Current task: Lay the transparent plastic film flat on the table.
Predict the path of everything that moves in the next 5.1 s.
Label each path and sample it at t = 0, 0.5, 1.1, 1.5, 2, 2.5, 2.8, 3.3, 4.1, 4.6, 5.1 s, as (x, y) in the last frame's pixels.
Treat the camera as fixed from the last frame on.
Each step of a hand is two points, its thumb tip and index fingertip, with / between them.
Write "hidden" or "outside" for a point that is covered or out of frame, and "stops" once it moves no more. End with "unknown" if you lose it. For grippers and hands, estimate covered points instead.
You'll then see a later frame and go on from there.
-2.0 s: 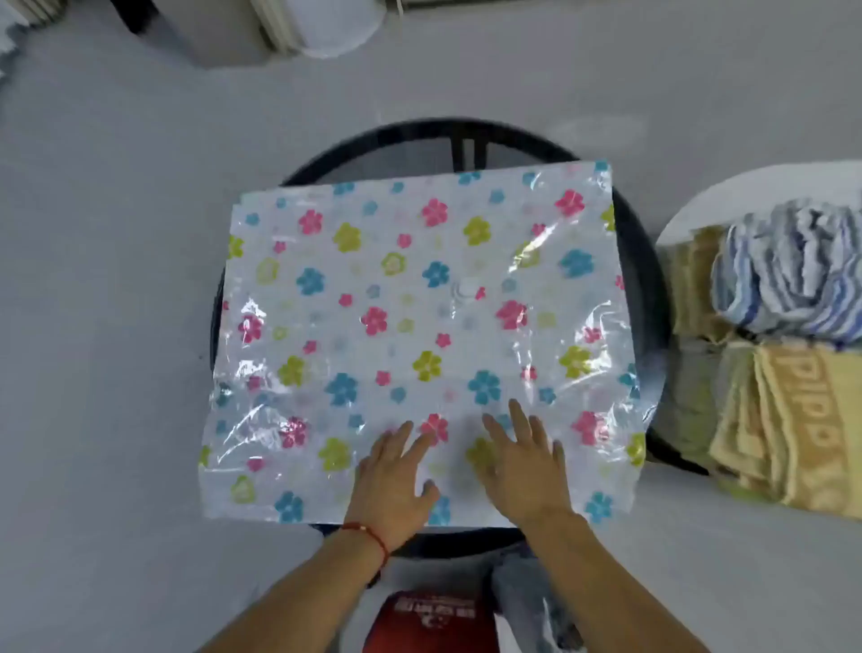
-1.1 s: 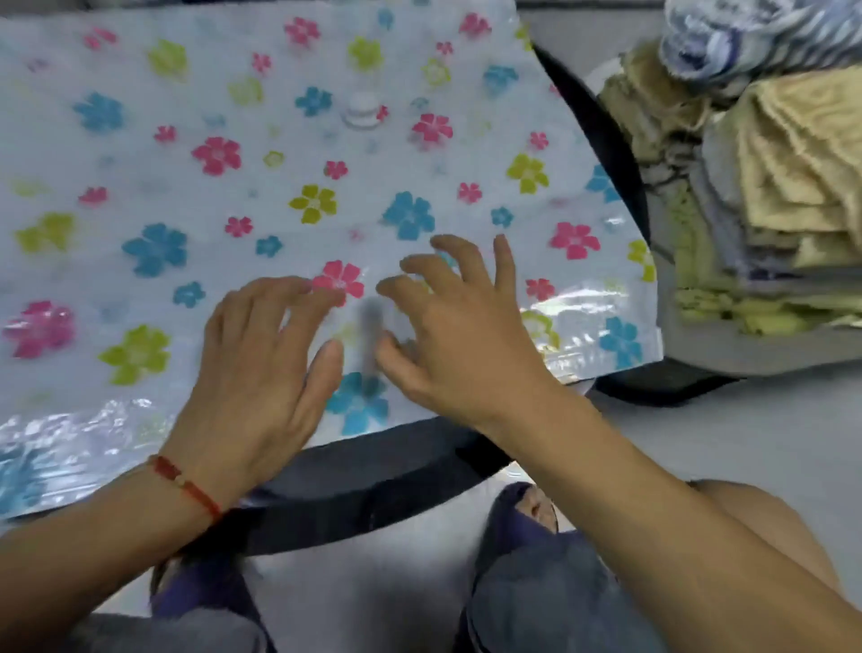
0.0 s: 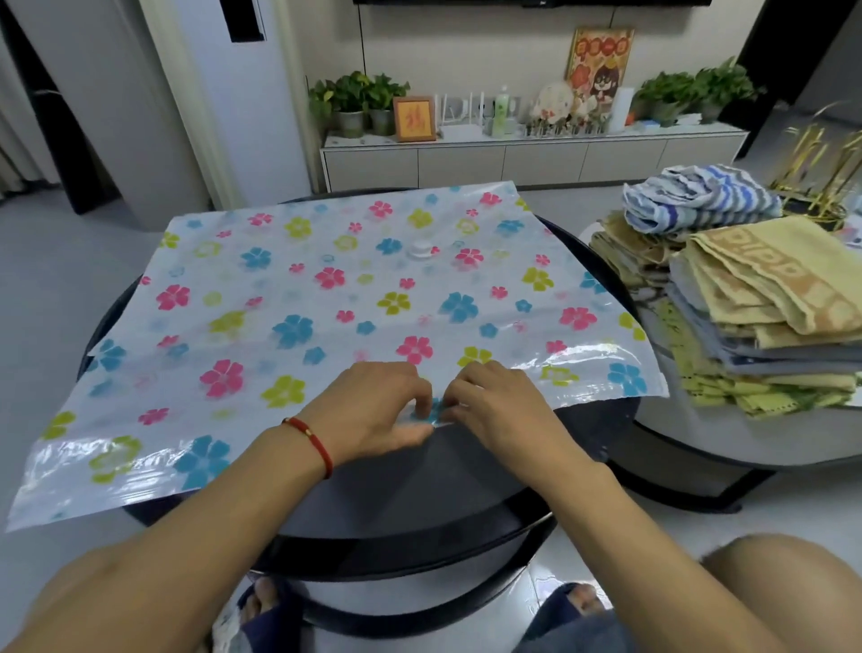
floral plastic storage bag: (357, 310) (360, 314) (357, 312) (353, 310) (346, 297) (354, 288) (354, 290) (390, 289) (396, 289) (396, 294) (384, 286)
left hand: (440, 421)/(429, 407) (437, 419)/(430, 420) (435, 392)/(429, 396) (429, 391)/(443, 396) (397, 359)/(416, 346) (378, 332)/(413, 302) (390, 380)/(456, 361) (447, 337)/(488, 269) (419, 346)/(470, 250) (422, 340)/(473, 213) (419, 351)/(466, 244)
right hand: (443, 410)/(451, 406) (480, 387)/(475, 396) (441, 402)/(445, 420) (438, 396)/(457, 422) (438, 413)/(425, 392) (456, 467)/(434, 448) (507, 420)/(474, 384) (503, 444)/(478, 441) (567, 392)/(572, 310) (588, 393)/(605, 323) (466, 398)/(444, 355)

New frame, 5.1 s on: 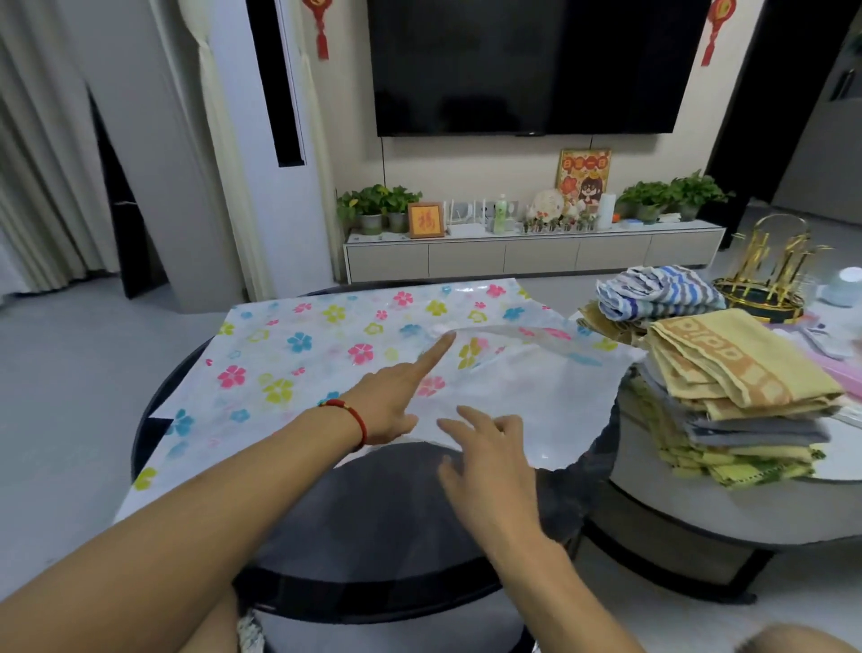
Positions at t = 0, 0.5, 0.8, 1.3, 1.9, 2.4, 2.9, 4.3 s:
floral plastic storage bag: (391, 364) (404, 379) (407, 380) (421, 379) (432, 389) (420, 396) (425, 399) (385, 426)
left hand: (416, 417)/(452, 333) (347, 380)/(375, 372) (371, 425)/(395, 402) (353, 427)/(364, 397) (311, 429)/(321, 394) (260, 430)/(307, 367) (240, 398)/(288, 335) (435, 348)/(452, 310)
right hand: (453, 457)/(436, 420) (441, 498)/(426, 511) (391, 462)/(361, 454) (363, 486)/(339, 467) (342, 510)/(330, 508) (279, 530)/(259, 497) (255, 580)/(253, 599) (508, 452)/(495, 421)

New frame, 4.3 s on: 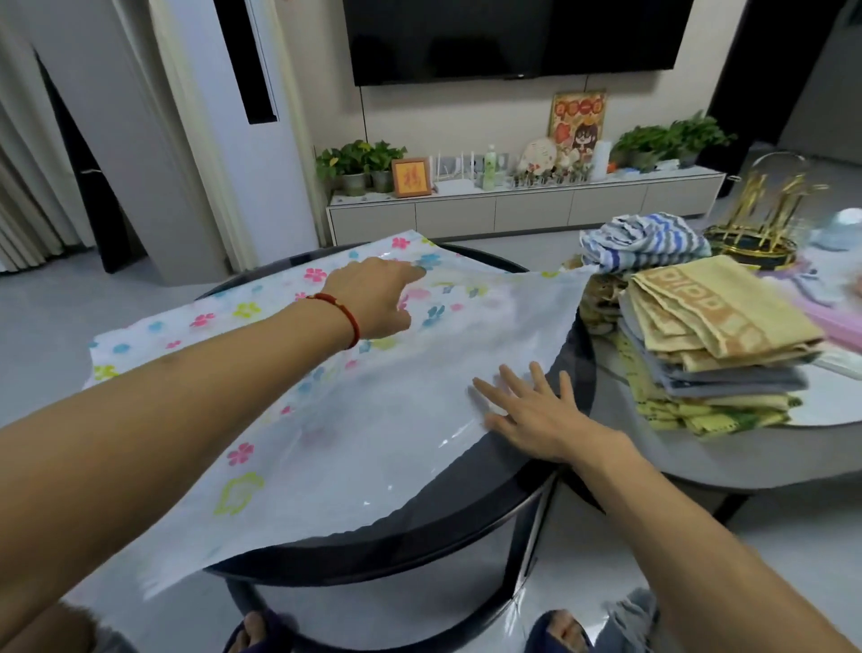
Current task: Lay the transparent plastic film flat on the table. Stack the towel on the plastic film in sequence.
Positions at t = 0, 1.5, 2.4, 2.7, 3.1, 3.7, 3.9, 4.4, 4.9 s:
floral plastic storage bag: (357, 390) (359, 374) (349, 353) (343, 367) (334, 367) (353, 349) (342, 381) (335, 367) (320, 372)
yellow towel with orange lettered band: (721, 307) (447, 298) (432, 276) stops
white towel with multicolored stripes: hidden (701, 307) (701, 307) (701, 307) (701, 307) (696, 311) (678, 336) (383, 312) (356, 317)
left hand: (405, 309)/(422, 268) (410, 263)/(429, 196) (391, 290)/(430, 223) (409, 307)/(444, 243) (415, 328)/(449, 259) (406, 369)/(430, 316) (406, 358)/(419, 293) (394, 277)/(379, 217) (371, 307)/(377, 238)
right hand: (485, 412)/(474, 381) (480, 312)/(469, 294) (443, 316)/(430, 296) (529, 335)/(505, 320) (745, 326)/(727, 311) (714, 320)/(705, 290) (681, 312)/(651, 288) (394, 329)/(384, 311) (374, 330)/(368, 317)

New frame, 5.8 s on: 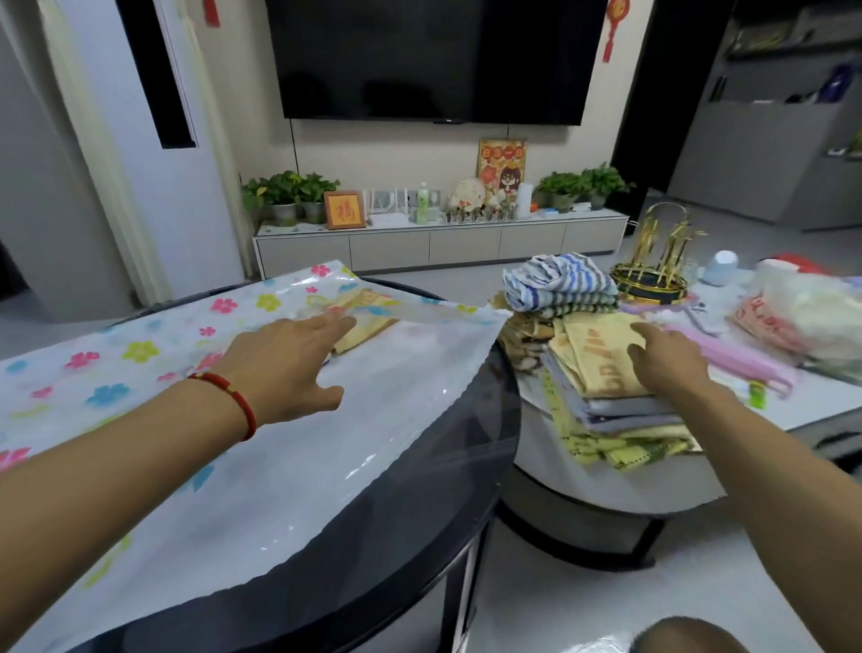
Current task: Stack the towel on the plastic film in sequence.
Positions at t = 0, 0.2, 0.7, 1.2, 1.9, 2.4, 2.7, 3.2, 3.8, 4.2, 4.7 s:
floral plastic storage bag: (263, 431) (273, 422) (207, 429) (241, 411) (250, 404) (235, 416) (207, 437) (252, 409) (239, 424) (209, 464) (262, 373)
pale yellow lettered towel: (603, 353) (605, 351) (556, 375) (189, 414) (92, 466) (112, 425) stops
gray towel: (613, 407) (613, 407) (613, 407) (613, 407) (613, 407) (613, 407) (613, 407) (601, 374) (609, 423) (360, 381) (343, 300)
left hand: (349, 384)/(359, 309) (354, 381)/(361, 306) (301, 467)/(291, 425) (199, 386)/(215, 310) (161, 376)/(188, 315) (131, 419)/(194, 334) (262, 416)/(297, 367) (371, 402)/(399, 371) (357, 361)/(384, 298) (312, 344)/(361, 255) (317, 324)/(362, 230)
right hand: (630, 349)/(636, 331) (629, 369)/(633, 332) (563, 341)/(546, 333) (235, 404)/(231, 344) (158, 495)/(139, 465) (176, 469)/(138, 447) (369, 444)/(342, 437) (630, 374)/(628, 368) (602, 383)/(584, 367) (396, 384)/(381, 342) (346, 308)/(358, 283)

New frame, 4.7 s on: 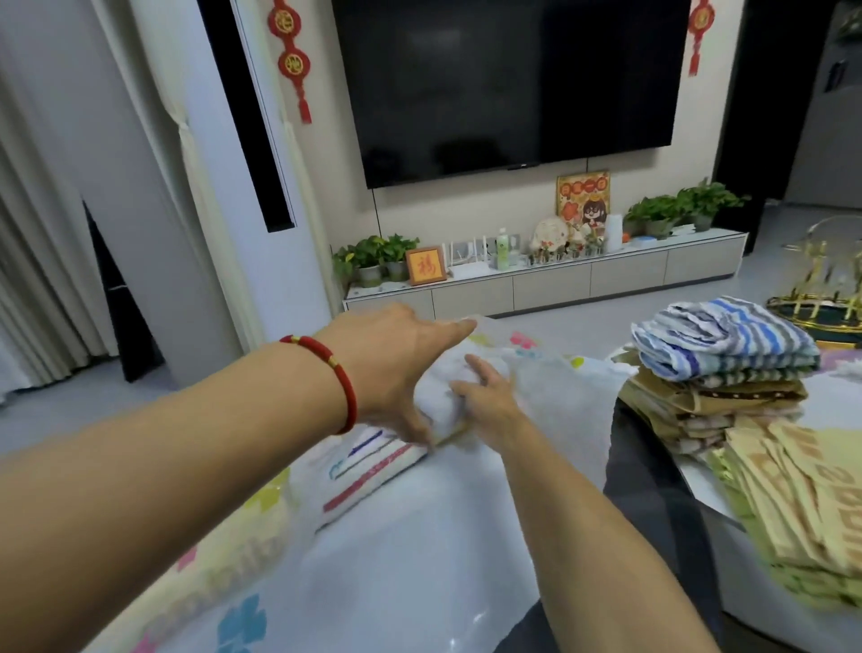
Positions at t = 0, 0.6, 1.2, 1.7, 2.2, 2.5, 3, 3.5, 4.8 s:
floral plastic storage bag: (377, 505) (395, 505) (356, 560) (392, 545) (335, 603) (323, 601) (320, 581) (368, 521) (266, 644)
yellow towel with orange lettering: (801, 491) (801, 491) (801, 491) (832, 489) (821, 585) (418, 498) (336, 462) (340, 441) (340, 441)
green and yellow striped towel: (795, 568) (795, 568) (795, 568) (795, 568) (795, 568) (795, 568) (795, 568) (835, 523) (427, 583)
left hand: (437, 435)/(482, 312) (444, 437)/(483, 317) (465, 458)/(494, 354) (497, 504)/(534, 405) (433, 498)/(440, 422) (412, 402)/(418, 329) (388, 424)/(409, 365) (501, 487)/(534, 415) (301, 616)/(338, 444)
right hand: (452, 388)/(461, 356) (441, 405)/(461, 368) (556, 456)/(532, 435) outside (831, 516)/(750, 474) (456, 479)/(413, 448) (377, 481)/(365, 454) (842, 497)/(826, 484) (455, 566)/(416, 488)

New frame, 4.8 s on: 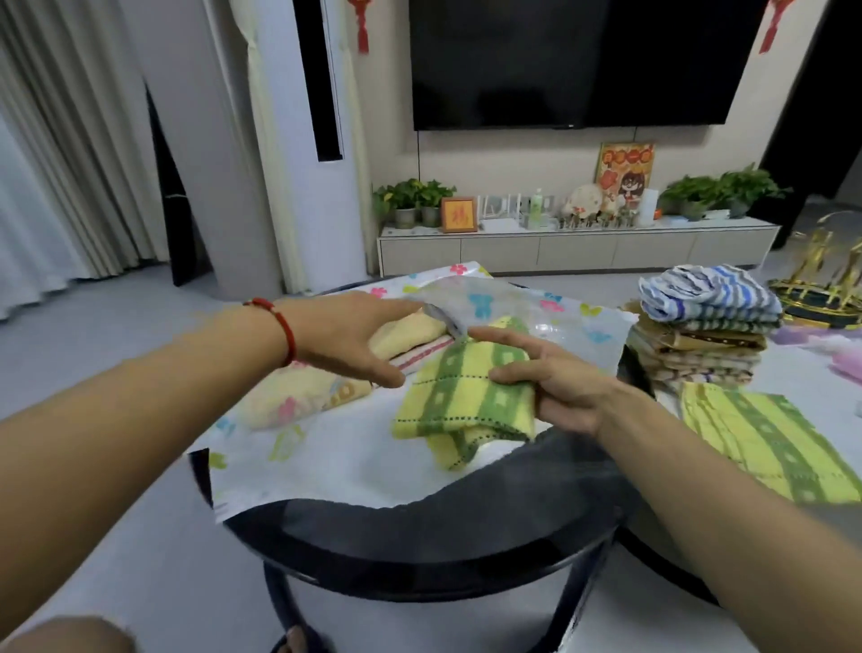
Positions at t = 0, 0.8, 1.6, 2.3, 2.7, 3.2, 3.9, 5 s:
floral plastic storage bag: (377, 397) (400, 364) (425, 374) (440, 388) (408, 414) (410, 388) (465, 356) (373, 389)
green and yellow striped towel: (469, 390) (288, 374) (312, 356) (312, 356) (312, 356) (312, 356) (312, 356) hidden
green and yellow striped towel: (768, 442) (768, 442) (758, 435) (731, 453) (539, 390) (517, 360) (524, 383) (524, 383)
blue and white striped towel: (708, 292) (708, 292) (708, 292) (708, 292) (708, 292) (708, 292) (691, 289) (493, 330)
left hand: (403, 380)/(423, 300) (359, 363)/(394, 269) (516, 390)/(530, 346) (528, 362)/(557, 301) (518, 334)/(550, 269) (523, 335)/(550, 277) (550, 347)/(565, 312) (471, 292)/(472, 265)
right hand: (489, 380)/(468, 337) (319, 369)/(322, 350) (759, 436)/(756, 427) (746, 430)/(738, 415) (572, 350)/(554, 328) (553, 368)/(557, 349) (729, 291)/(750, 290) (524, 324)/(512, 305)

